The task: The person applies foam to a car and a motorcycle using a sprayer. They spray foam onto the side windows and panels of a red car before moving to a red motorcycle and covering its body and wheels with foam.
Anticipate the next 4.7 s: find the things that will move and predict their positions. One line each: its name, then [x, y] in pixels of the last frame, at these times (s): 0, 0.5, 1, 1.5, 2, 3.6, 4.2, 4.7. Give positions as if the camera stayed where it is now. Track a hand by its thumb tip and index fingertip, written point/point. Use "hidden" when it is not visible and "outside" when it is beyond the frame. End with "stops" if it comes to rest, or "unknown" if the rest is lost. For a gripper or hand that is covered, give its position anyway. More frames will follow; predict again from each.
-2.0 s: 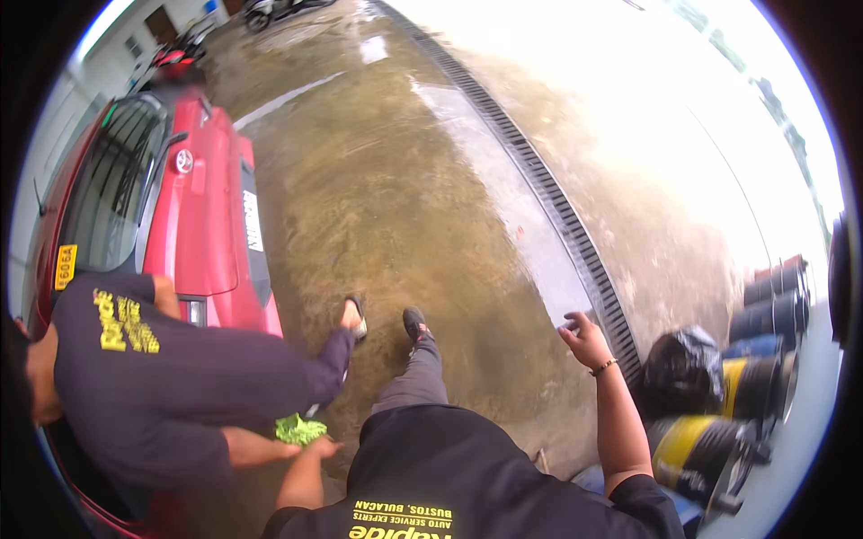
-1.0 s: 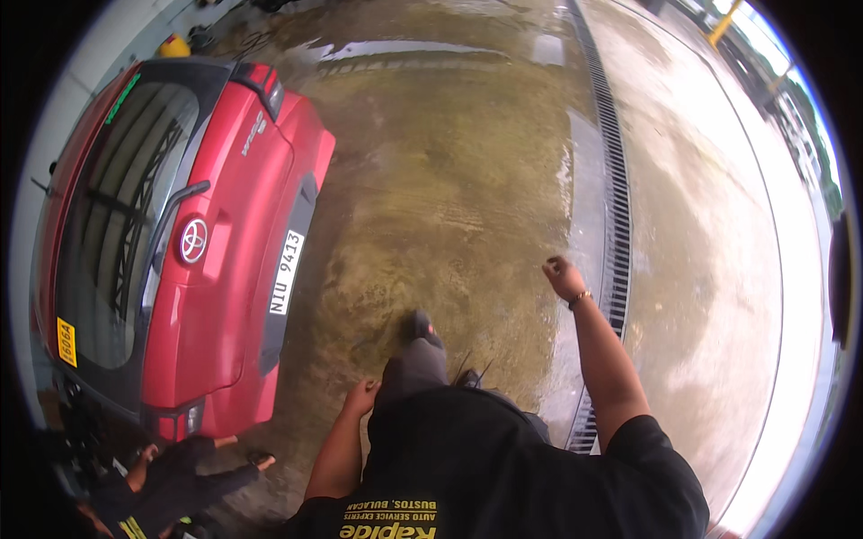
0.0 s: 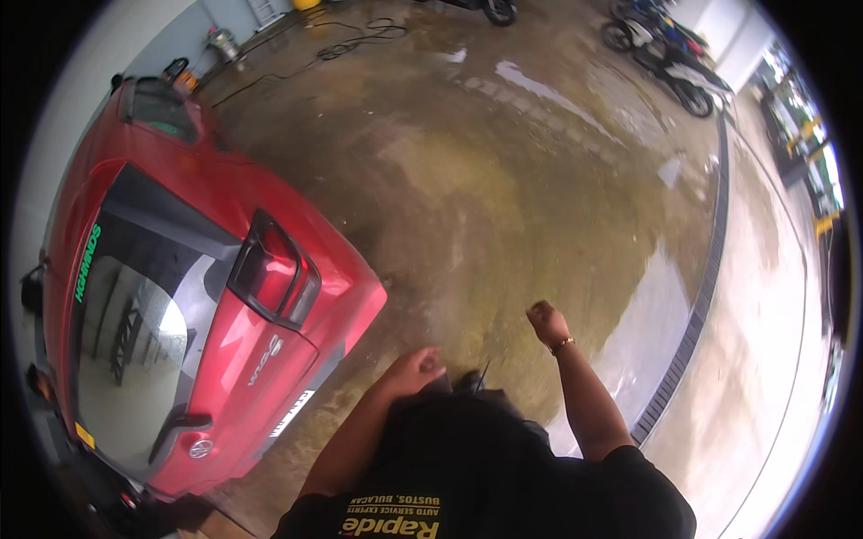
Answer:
left hand: [442, 372]/[437, 351] [402, 181]/[394, 174] [403, 79]/[396, 82] [362, 84]/[356, 92] [325, 45]/[322, 49] [296, 51]/[297, 56] [256, 15]/[255, 18] [268, 33]/[268, 36]
right hand: [528, 313]/[535, 310] [442, 144]/[443, 143] [427, 43]/[428, 45] [382, 25]/[382, 28] outside outside [332, 10]/[336, 11] [290, 2]/[292, 3]

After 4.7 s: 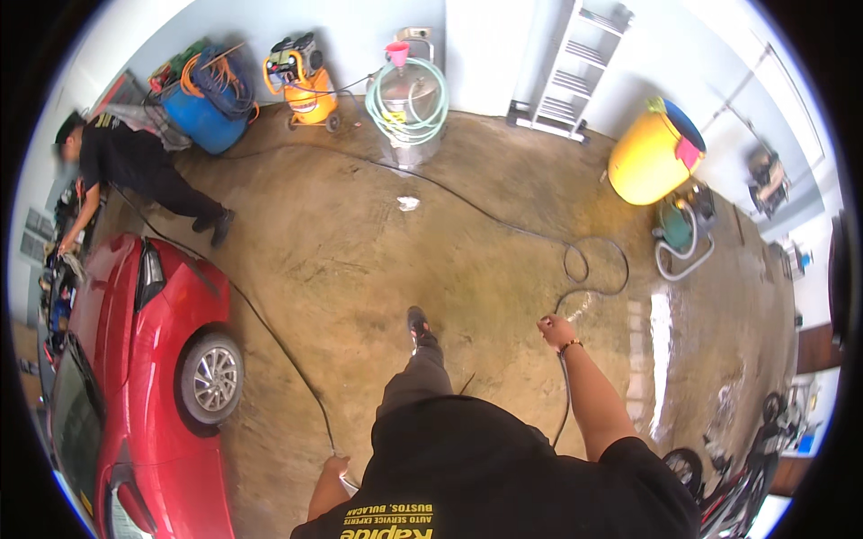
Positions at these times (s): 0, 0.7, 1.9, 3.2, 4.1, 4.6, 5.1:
metal foam spray gun: hidden hidden [384, 66] [384, 21] [422, 17] [374, 14] [375, 44]
pale green hose: [406, 102] [406, 102] [406, 102] [399, 50] [402, 83] [396, 71] [388, 68]
left hand: [352, 454]/[345, 462] [360, 180]/[357, 183] [410, 134]/[405, 141] [409, 65]/[414, 73] [460, 27]/[441, 28] [411, 31]/[392, 39] [393, 43]/[390, 47]
right hand: [539, 326]/[544, 326] [530, 256]/[534, 262] [414, 72]/[412, 72] [408, 23]/[403, 26] [420, 89]/[420, 88] [402, 52]/[400, 55] [416, 42]/[399, 42]

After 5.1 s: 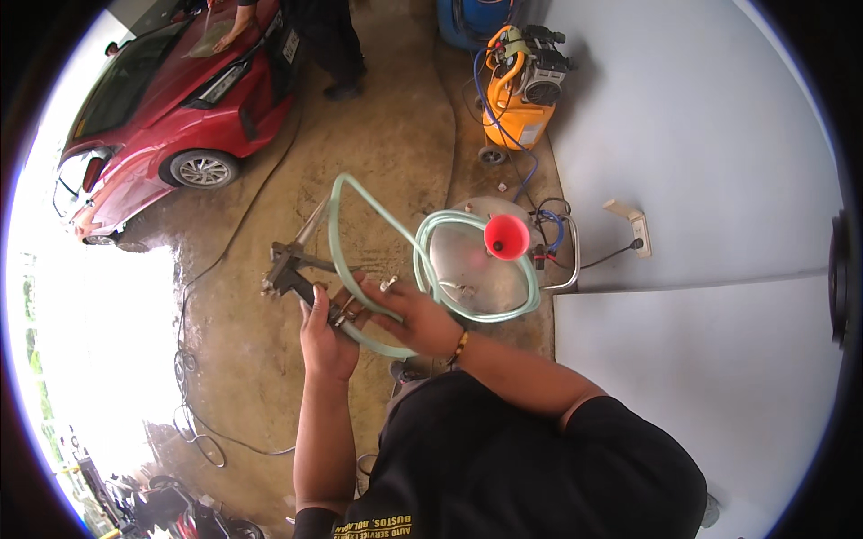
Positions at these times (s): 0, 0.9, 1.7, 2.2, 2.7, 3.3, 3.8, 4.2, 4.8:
metal foam spray gun: [287, 265] [130, 498] [265, 331] [116, 513] [160, 528] [159, 450] [160, 480] [146, 452] [169, 452]
pale green hose: [411, 256] [346, 325] [382, 297] [326, 389] [356, 387] [368, 357] [315, 397] [276, 375] [265, 385]
left hand: [323, 290]/[328, 283] [184, 535]/[183, 521] [309, 354]/[301, 343] [159, 511]/[145, 492] [198, 522]/[187, 508] [211, 461]/[198, 449] [209, 470]/[190, 463] [171, 451]/[164, 452] [183, 451]/[182, 447]
right hand: [381, 322]/[368, 287] [443, 158]/[450, 152] [342, 363]/[322, 340] [457, 228]/[457, 223] [483, 232]/[480, 229] [522, 204]/[515, 204] [382, 293]/[376, 290] [346, 246]/[340, 225] [437, 335]/[439, 329]

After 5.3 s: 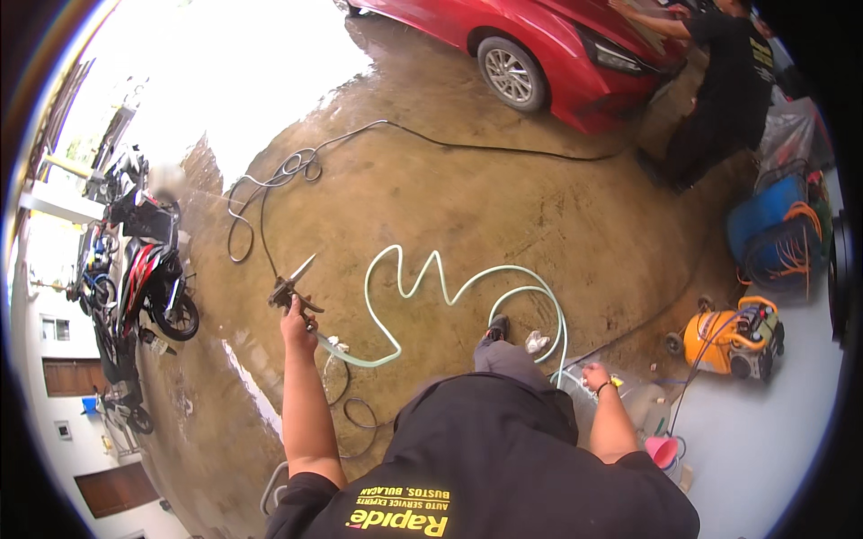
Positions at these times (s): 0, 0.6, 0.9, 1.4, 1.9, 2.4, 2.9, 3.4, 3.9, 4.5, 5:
metal foam spray gun: [287, 292] [269, 286] [270, 264] [281, 222] [328, 189] [307, 170] [323, 231] [294, 282] [284, 322] [350, 209] [389, 161]
pale green hose: [448, 296] [445, 269] [430, 259] [459, 264] [491, 295] [491, 302] [497, 299] [472, 287] [447, 278] [427, 218] hidden
left hand: [295, 297]/[301, 297] [275, 282]/[285, 283] [275, 263]/[283, 266] [292, 222]/[295, 230] [338, 193]/[340, 202] [333, 183]/[330, 175] [339, 228]/[340, 230] [312, 278]/[313, 281] [292, 316]/[299, 325] [354, 214]/[344, 219] [395, 165]/[390, 174]
right hand: [583, 369]/[582, 369] [588, 311]/[588, 308] [558, 311]/[559, 309] [526, 329]/[529, 326] [526, 410]/[525, 411] [554, 432]/[550, 435] [569, 427]/[565, 433] [591, 372]/[591, 372] [557, 355]/[559, 355] [553, 193]/[551, 198] [557, 171]/[558, 177]

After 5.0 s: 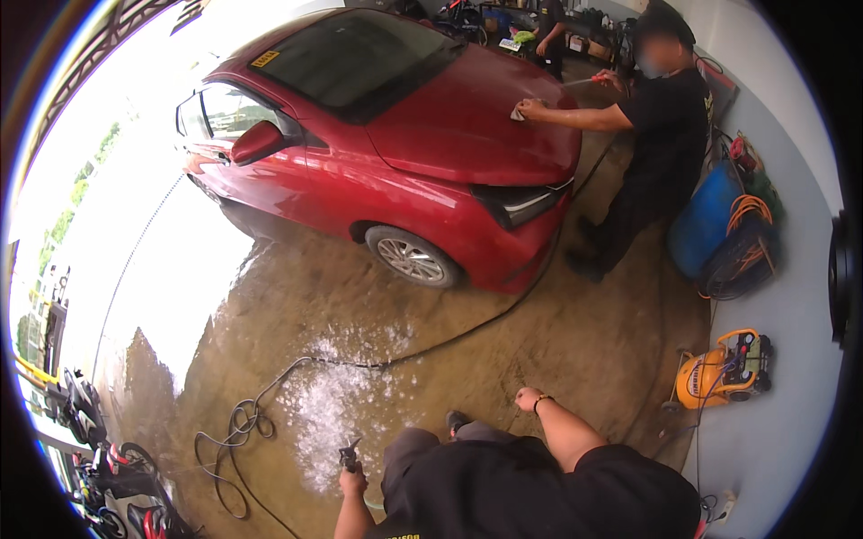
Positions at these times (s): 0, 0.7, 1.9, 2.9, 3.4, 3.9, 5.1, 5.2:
metal foam spray gun: [349, 458] [357, 434] [374, 425] [375, 436] [380, 432] [382, 429] [482, 315] [511, 300]
left hand: [358, 463]/[358, 469] [369, 445]/[367, 448] [384, 439]/[375, 443] [386, 447]/[379, 445] [387, 451]/[380, 445] [391, 450]/[383, 447] [399, 442]/[398, 435] [372, 462]/[370, 455]
right hand: [517, 399]/[519, 399] [517, 407]/[520, 404] [522, 416]/[524, 416] [519, 413]/[521, 416] [522, 415]/[524, 415] [522, 411]/[525, 413] [474, 325]/[465, 326] [498, 311]/[490, 312]

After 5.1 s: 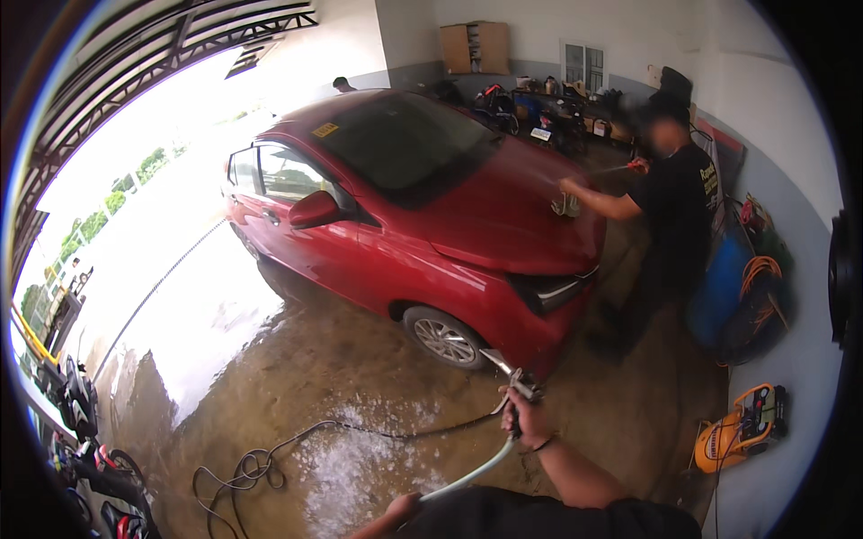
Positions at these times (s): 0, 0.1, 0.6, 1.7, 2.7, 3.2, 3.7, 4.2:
metal foam spray gun: [520, 383] [549, 367] [496, 431] [503, 473] [532, 467] [519, 458] [530, 467] [523, 464]
pale green hose: [472, 476] [483, 480] [417, 493] [405, 516] [415, 512] [407, 516] stops
left hand: [423, 502]/[422, 497] [392, 520]/[390, 514] [371, 512]/[367, 518] [402, 523]/[392, 526] [405, 521]/[398, 521] [402, 524]/[394, 526] [395, 517]/[387, 520] [396, 519]/[389, 520]
right hand: [513, 391]/[505, 393] [538, 377]/[530, 378] [497, 450]/[503, 444] [509, 482]/[514, 476] [531, 477]/[538, 479] [524, 472]/[533, 476] [533, 483]/[537, 489] [530, 481]/[530, 477]

